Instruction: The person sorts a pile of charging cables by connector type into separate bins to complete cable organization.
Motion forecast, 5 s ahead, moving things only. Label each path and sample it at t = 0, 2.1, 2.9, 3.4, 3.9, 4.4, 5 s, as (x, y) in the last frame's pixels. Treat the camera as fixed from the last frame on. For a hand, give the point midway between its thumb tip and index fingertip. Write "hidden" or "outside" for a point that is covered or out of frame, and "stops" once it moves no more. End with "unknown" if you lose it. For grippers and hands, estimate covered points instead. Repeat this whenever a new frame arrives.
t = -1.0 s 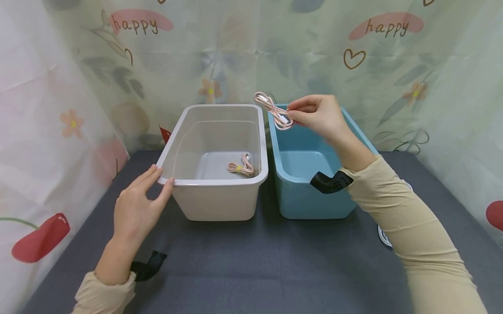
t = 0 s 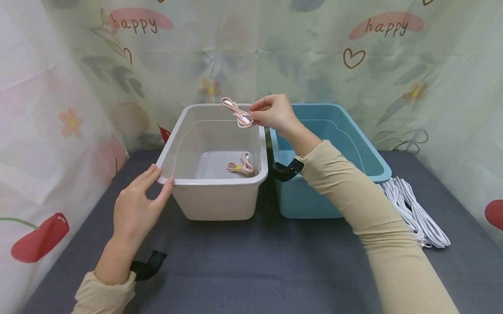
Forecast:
pink bundled charging cable: (237, 113) (230, 122) (236, 163) stops
right hand: (249, 114) (238, 122) (240, 120) (243, 112) (257, 111) (294, 121) (355, 144)

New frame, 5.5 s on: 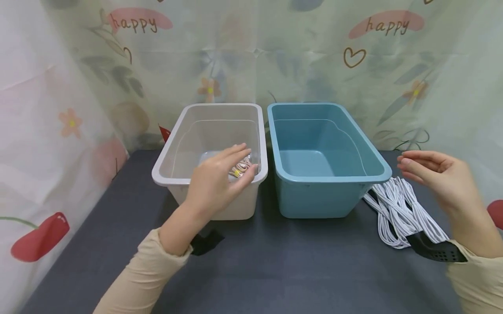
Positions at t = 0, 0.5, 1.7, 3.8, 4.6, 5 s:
white coiled cable: (402, 209) (402, 209) (402, 210) hidden (410, 137) (398, 124)
left hand: (253, 161) (297, 169) (296, 177) stops
right hand: (395, 160) (400, 186) (399, 212) unknown

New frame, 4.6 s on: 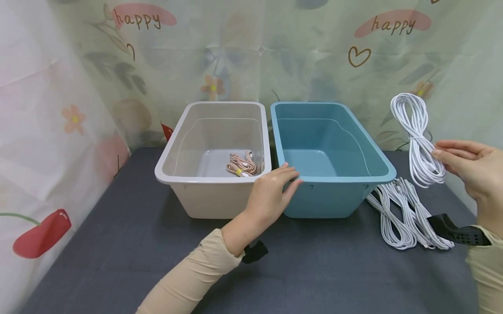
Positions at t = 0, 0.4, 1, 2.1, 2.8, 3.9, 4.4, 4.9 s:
white coiled cable: (417, 138) (406, 125) (385, 113) (334, 113) (329, 118) (322, 164) stops
right hand: (427, 147) (415, 135) (393, 123) (340, 118) (335, 119) (337, 129) (338, 120) (355, 117)

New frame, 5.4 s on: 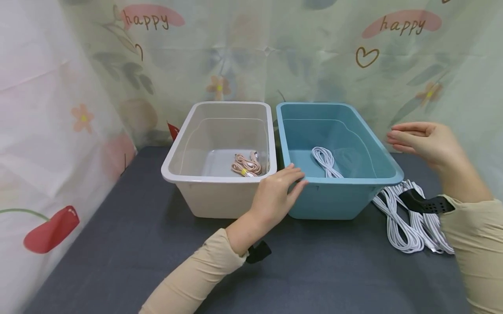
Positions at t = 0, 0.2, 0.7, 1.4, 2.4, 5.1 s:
white coiled cable: (395, 218) (395, 218) (395, 218) (395, 218) (395, 218) (425, 156)
right hand: (385, 134) (393, 140) (397, 174) (390, 207) (390, 215) (428, 158)

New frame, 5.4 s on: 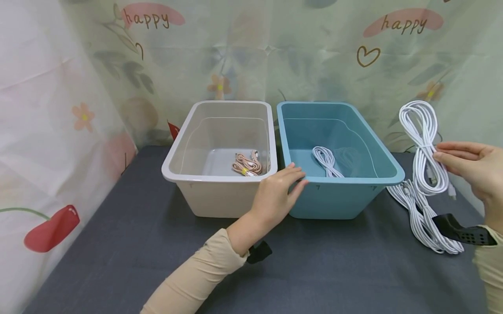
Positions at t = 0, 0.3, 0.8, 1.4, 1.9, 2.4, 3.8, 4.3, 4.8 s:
white coiled cable: (424, 147) (421, 140) (405, 123) (374, 109) (348, 109) (333, 111) (323, 124) (323, 126) (313, 162)
right hand: (428, 151) (425, 142) (407, 127) (374, 112) (348, 111) (334, 112) (326, 123) (326, 125) (328, 120)

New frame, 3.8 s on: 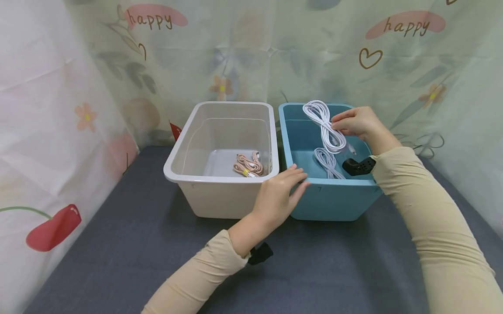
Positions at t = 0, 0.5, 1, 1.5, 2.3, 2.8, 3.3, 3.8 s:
white coiled cable: (325, 126) (325, 127) (315, 164) stops
right hand: (327, 124) (328, 127) (330, 122) (334, 116) (365, 133) (397, 150) (414, 182) (428, 199)

